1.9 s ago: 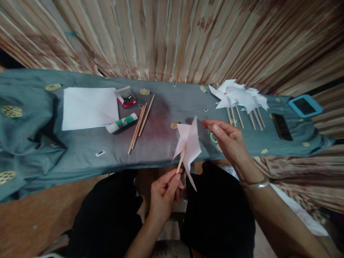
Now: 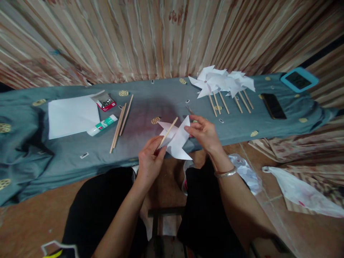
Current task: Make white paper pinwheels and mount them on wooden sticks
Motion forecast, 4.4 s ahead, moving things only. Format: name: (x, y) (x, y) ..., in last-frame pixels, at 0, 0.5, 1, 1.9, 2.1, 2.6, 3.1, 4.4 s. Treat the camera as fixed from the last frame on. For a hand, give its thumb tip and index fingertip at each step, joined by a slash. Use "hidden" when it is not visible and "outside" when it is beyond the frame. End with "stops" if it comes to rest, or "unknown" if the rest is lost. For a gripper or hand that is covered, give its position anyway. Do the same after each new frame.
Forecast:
white paper pinwheel: (176, 138) (152, 135) (127, 132) (131, 131) (132, 131) (147, 137) (145, 134) (157, 165)
wooden stick: (164, 138) (132, 134) (118, 150) (126, 154) (123, 153) (131, 149) (129, 148) (132, 135)
left hand: (166, 146)/(168, 139) (140, 140)/(140, 136) (108, 138)/(122, 140) (132, 139)/(125, 139) (130, 140)/(123, 139) (143, 147)/(138, 146) (136, 145)/(137, 147) (133, 143)/(133, 143)
right hand: (184, 127)/(187, 117) (139, 117)/(146, 103) (141, 84)/(132, 80) (145, 130)/(148, 128) (147, 130)/(150, 133) (150, 131)/(150, 129) (149, 133)/(150, 130) (159, 167)/(148, 157)

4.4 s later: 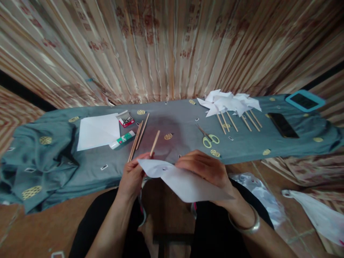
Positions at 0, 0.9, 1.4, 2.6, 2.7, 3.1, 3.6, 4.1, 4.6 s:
white paper pinwheel: (180, 179) (191, 169) (191, 166) (188, 166) (188, 166) (189, 164) (188, 163) (183, 157) (180, 162)
wooden stick: (152, 150) (176, 156) (175, 161) (177, 160) (177, 160) (174, 164) (174, 164) (174, 168) (174, 178)
left hand: (153, 157)/(152, 157) (176, 160)/(177, 161) (175, 165)/(174, 173) (176, 163)/(169, 181) (176, 163)/(166, 183) (174, 167)/(175, 174) (175, 167)/(175, 173) (175, 169)/(173, 181) (177, 180)/(174, 190)
right hand: (181, 181)/(172, 170) (190, 165)/(188, 159) (190, 162)/(189, 155) (188, 162)/(187, 156) (188, 163)/(187, 156) (190, 160)/(187, 157) (187, 160)/(188, 157) (187, 157)/(187, 157) (184, 163)/(184, 162)

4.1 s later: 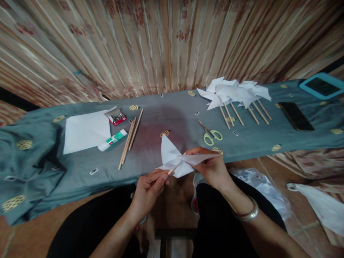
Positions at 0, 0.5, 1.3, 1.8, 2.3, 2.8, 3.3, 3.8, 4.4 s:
white paper pinwheel: (180, 159) (177, 166) (170, 166) (171, 184) (177, 193) (180, 192) (184, 187) (186, 176) (181, 171)
wooden stick: (170, 173) (169, 185) (167, 186) (163, 191) (166, 196) (152, 187) (178, 168) (180, 166) (182, 164)
left hand: (171, 174)/(170, 186) (172, 188)/(170, 197) (166, 189)/(172, 192) (164, 196)/(169, 192) (166, 199)/(169, 208) (153, 193)/(157, 195) (178, 178)/(182, 172) (172, 183)/(173, 189) (177, 180)/(174, 190)
right hand: (185, 159)/(185, 159) (181, 166)/(182, 165) (173, 165)/(171, 163) (179, 186)/(175, 179) (184, 184)/(181, 181) (184, 187)/(181, 183) (188, 184)/(186, 178) (192, 174)/(187, 171) (186, 169)/(185, 168)

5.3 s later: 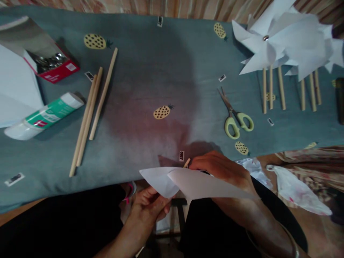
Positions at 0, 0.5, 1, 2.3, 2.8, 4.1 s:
white paper pinwheel: (184, 182) (184, 181) (185, 181) (185, 181) (184, 179) (182, 161)
wooden stick: (186, 165) (187, 164) (187, 165) (187, 167) (188, 166) (168, 219)
left hand: (175, 194)/(171, 198) (175, 192)/(165, 208) (175, 194)/(165, 211) (174, 193)/(168, 212) (173, 191)/(169, 211) (188, 205)/(184, 193)
right hand: (192, 176)/(190, 173) (193, 174)/(190, 174) (194, 174)/(188, 173) (193, 175)/(187, 174) (192, 170)/(188, 172) (187, 159)/(185, 152)

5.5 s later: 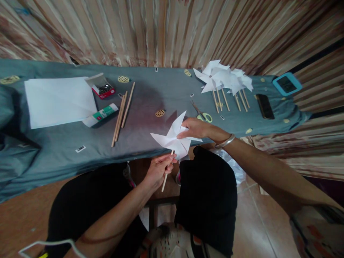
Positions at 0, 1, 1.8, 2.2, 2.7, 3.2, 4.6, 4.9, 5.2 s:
right hand: (179, 137)/(183, 138) (177, 139)/(178, 137) (177, 138)/(178, 137) (177, 139)/(182, 137) (176, 138)/(177, 136) stops

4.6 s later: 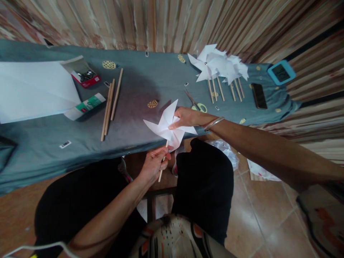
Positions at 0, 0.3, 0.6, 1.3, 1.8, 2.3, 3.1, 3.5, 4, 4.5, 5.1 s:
white paper pinwheel: (169, 128) (169, 128) (169, 127) (169, 127) (168, 128) (167, 104) (160, 97) (165, 111) (165, 113) (165, 113) (163, 110)
wooden stick: (163, 158) (164, 158) (164, 158) (162, 159) (161, 159) (158, 142) (153, 133) (156, 144) (154, 138) (153, 137) (154, 132)
left hand: (173, 147)/(173, 149) (173, 147)/(173, 149) (173, 147)/(173, 148) (171, 151)/(170, 152) (171, 150)/(170, 153) (166, 136)/(166, 139) (161, 125)/(161, 130) (165, 137)/(163, 142) (161, 137)/(159, 141) (161, 135)/(158, 139) (160, 134)/(158, 137)
right hand: (170, 130)/(173, 128) (170, 130)/(172, 127) (170, 129)/(170, 127) (170, 129)/(169, 126) (169, 130)/(169, 127) (185, 91)/(180, 94) (187, 92)/(183, 95) (172, 98)/(170, 92) (172, 106)/(170, 103) (165, 113)/(164, 107) (163, 110)/(165, 107)

